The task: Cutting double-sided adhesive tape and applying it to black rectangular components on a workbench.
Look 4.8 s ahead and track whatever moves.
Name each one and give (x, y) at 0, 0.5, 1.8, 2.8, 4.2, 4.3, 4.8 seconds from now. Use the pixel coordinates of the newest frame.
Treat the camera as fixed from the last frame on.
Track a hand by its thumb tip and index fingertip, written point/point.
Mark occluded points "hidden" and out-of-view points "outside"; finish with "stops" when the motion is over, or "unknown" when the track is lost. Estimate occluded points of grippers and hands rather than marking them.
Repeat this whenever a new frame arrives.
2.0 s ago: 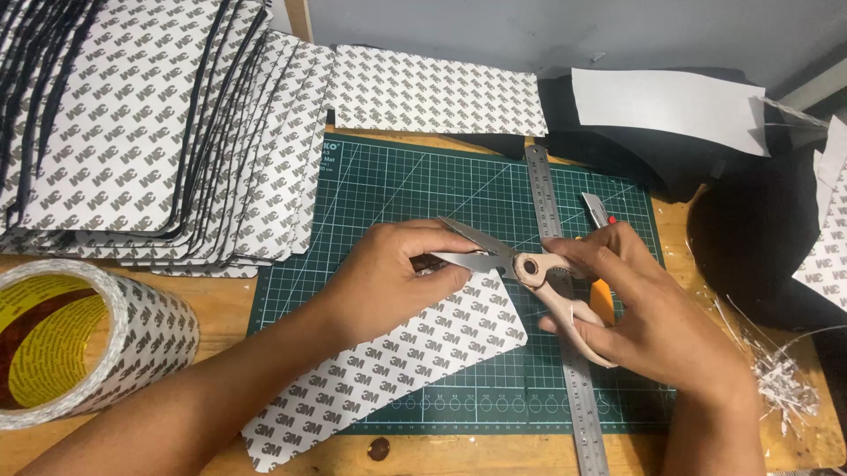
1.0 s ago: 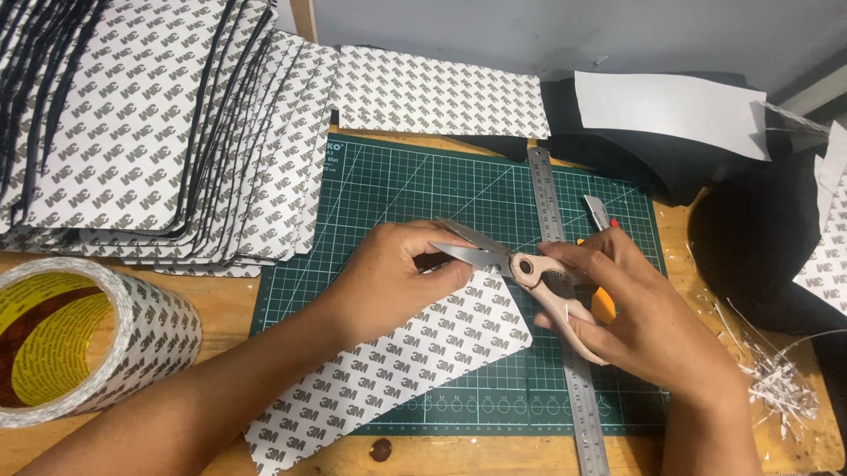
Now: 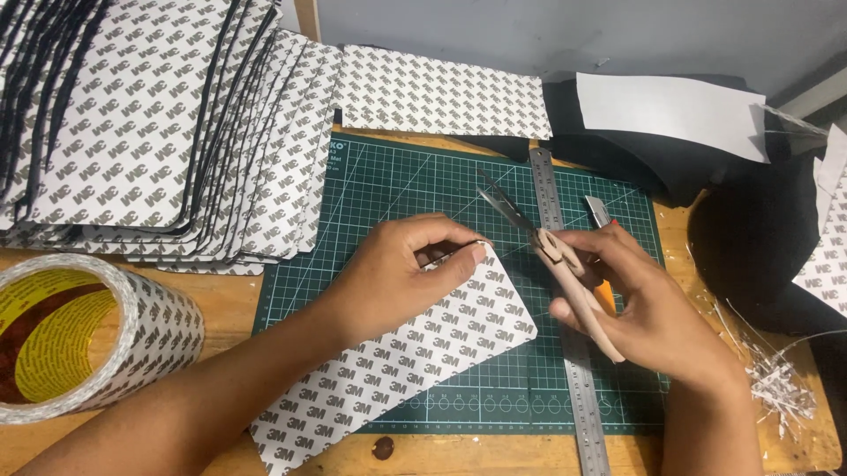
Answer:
beige-handled scissors: (549, 251) (546, 247) (589, 217) (627, 227) stops
black panel with 3M backing: (397, 357) (391, 361) (386, 355) (394, 346) (509, 260) (512, 262) (502, 249)
left hand: (481, 254)/(492, 251) (481, 255)/(482, 267) (457, 253)/(478, 235) (456, 248)/(465, 214) (464, 251)/(446, 190) (464, 256)/(451, 193) (462, 239)/(453, 195)
right hand: (551, 313)/(547, 241) (548, 309)/(552, 233) (610, 264)/(607, 215) (643, 250)/(651, 242) (557, 266)/(561, 240) (563, 263)/(562, 238) (534, 277)/(523, 244)

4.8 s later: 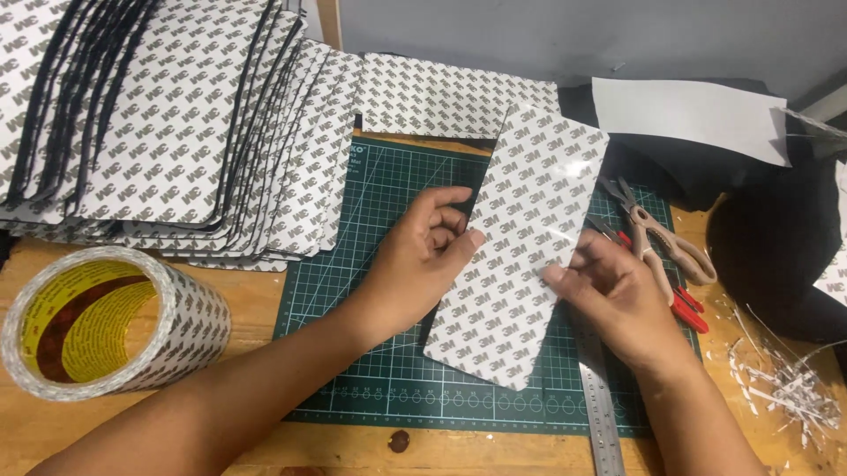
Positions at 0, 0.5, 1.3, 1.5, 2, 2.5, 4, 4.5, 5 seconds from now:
black panel with 3M backing: (517, 246) (534, 254) (500, 238) (507, 236) (565, 187) (609, 122) (179, 87) stops
left hand: (479, 236)/(470, 194) (482, 253)/(470, 221) (453, 200)/(491, 224) (482, 228)/(497, 211) (490, 261)/(491, 239) (468, 232)/(452, 261) (478, 285)/(462, 294) (487, 282)/(473, 288) (493, 278)/(468, 291)
right hand: (549, 275)/(539, 242) (579, 280)/(566, 252) (536, 264)/(573, 192) (545, 259)/(549, 223) (578, 238)/(584, 218) (641, 174)/(643, 137) (221, 77)/(244, 42) (300, 59)/(304, 45) (453, 135)/(449, 101)

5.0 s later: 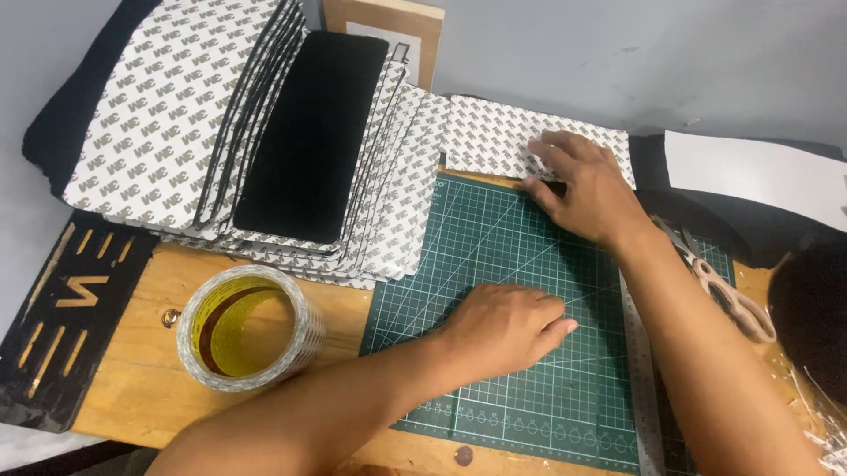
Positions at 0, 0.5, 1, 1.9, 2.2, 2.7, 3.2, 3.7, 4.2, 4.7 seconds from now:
white 3M adhesive sheet: (529, 139) (535, 143) (544, 128) (551, 227) (528, 315) (529, 316) (528, 317) (520, 325) stops
white 3M adhesive sheet: hidden hidden (575, 152) (575, 152) (575, 152) (575, 152) (575, 152) (575, 152) (575, 152) (547, 155)
steel ruler: (638, 350) (638, 350) (638, 350) (638, 350) (638, 350) (667, 339) (701, 363) (695, 284) stops
orange plastic scraper: (677, 330) (677, 330) (677, 330) (677, 330) (677, 330) (677, 330) (724, 321) (747, 348) (774, 380) (774, 380)
left hand: (567, 325)/(540, 332) (567, 323)/(536, 335) (567, 323)/(535, 334) (611, 363)/(583, 368) (571, 336)/(563, 309) (561, 350)/(556, 317) (561, 353)/(554, 321) (559, 351)/(541, 328) (553, 333)/(545, 315) (551, 334)/(544, 318)
right hand: (531, 184)/(529, 151) (535, 181)/(537, 163) (565, 144)/(568, 138) (596, 207)/(584, 186) (589, 291)/(582, 269) (634, 369)/(628, 320) (679, 388)/(677, 340) (675, 347)/(679, 318) (565, 202)/(575, 156) (563, 192)/(570, 176)

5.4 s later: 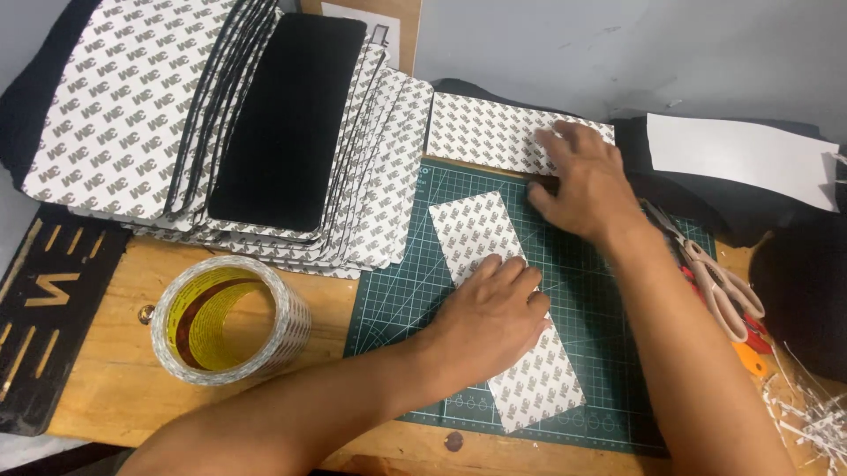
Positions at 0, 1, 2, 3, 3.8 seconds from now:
white 3M adhesive sheet: (507, 309) (506, 311) (521, 327) (521, 327) (516, 311)
white 3M adhesive sheet: (519, 135) (529, 57) (509, 148) (526, 138) (526, 138)
plain black rectangular piece: hidden (526, 87) (493, 201) (548, 231) (586, 280)
left hand: (540, 319)/(532, 305) (545, 310)/(532, 297) (455, 210)/(509, 203) (501, 216)/(486, 236) (541, 341)/(530, 278)
right hand: (533, 191)/(539, 137) (606, 109)/(602, 86) (610, 198)/(602, 188) (618, 268)/(612, 252) (636, 351)/(637, 326)

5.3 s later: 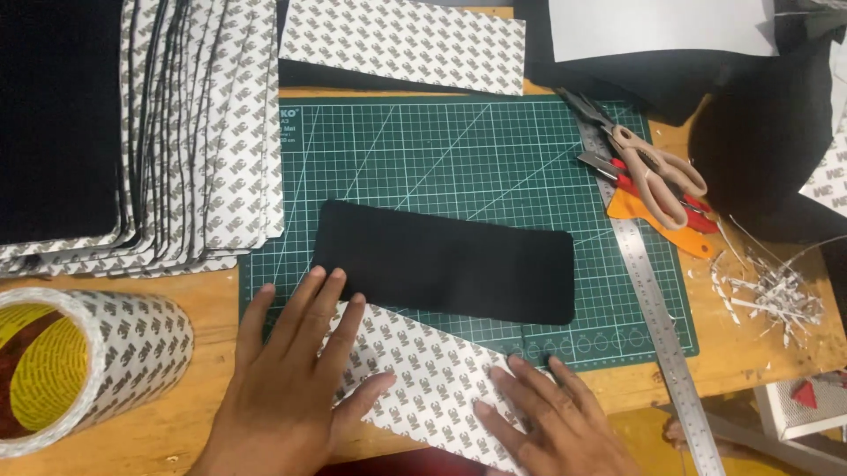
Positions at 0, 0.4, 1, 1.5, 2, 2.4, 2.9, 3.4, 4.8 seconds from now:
white 3M adhesive sheet: (430, 383) (450, 412) (555, 282) (566, 242) (663, 174) (625, 155) (449, 224) (454, 276) (344, 148)
plain black rectangular piece: (445, 262) (439, 259) (417, 238) (392, 226) (399, 317) (429, 286) (445, 285) (428, 309) (414, 299)
left hand: (398, 379)/(361, 300) (361, 368)/(343, 293) (410, 417)/(405, 353) (413, 382)/(422, 307) (501, 366)/(513, 335) (463, 347)/(454, 283) (388, 356)/(371, 290) (354, 349)/(336, 306) (390, 170)/(402, 169)
right hand: outside/(476, 407) outside/(529, 433) (636, 373)/(614, 353) (627, 332)/(620, 296) (705, 305)/(728, 256) (659, 339)/(681, 298) (567, 315)/(548, 291) (562, 324)/(522, 308) (489, 184)/(442, 143)

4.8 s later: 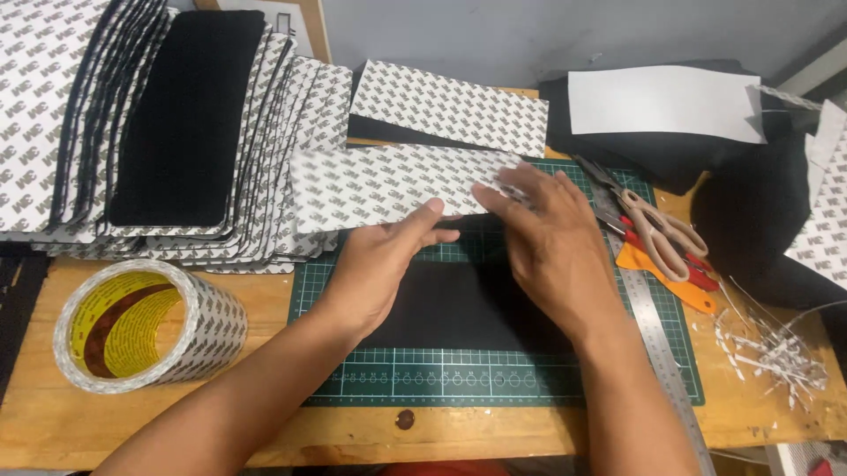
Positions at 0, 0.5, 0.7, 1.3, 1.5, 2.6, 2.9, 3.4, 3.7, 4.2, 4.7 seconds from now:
white 3M adhesive sheet: (410, 185) (432, 201) (446, 206) (460, 204) (461, 205) (462, 211) (453, 210) (427, 218) (438, 165) (480, 160) (449, 214)
left hand: (438, 207)/(444, 210) (343, 201)/(365, 187) (367, 221)/(385, 217) (402, 248)/(411, 216) (405, 254)/(408, 214) (411, 257)/(420, 258) (393, 245)/(377, 262) (316, 226)/(318, 212) (321, 230)/(341, 213) (440, 290)/(451, 261) (429, 269)/(442, 267)
right hand: (516, 227)/(480, 191) (531, 228)/(502, 189) (448, 253)/(449, 201) (417, 282)/(414, 232) (426, 275)/(417, 229) (441, 260)/(434, 249) (433, 269)/(430, 245) (525, 225)/(543, 155) (551, 205)/(561, 188) (512, 229)/(529, 209) (455, 261)/(465, 225)

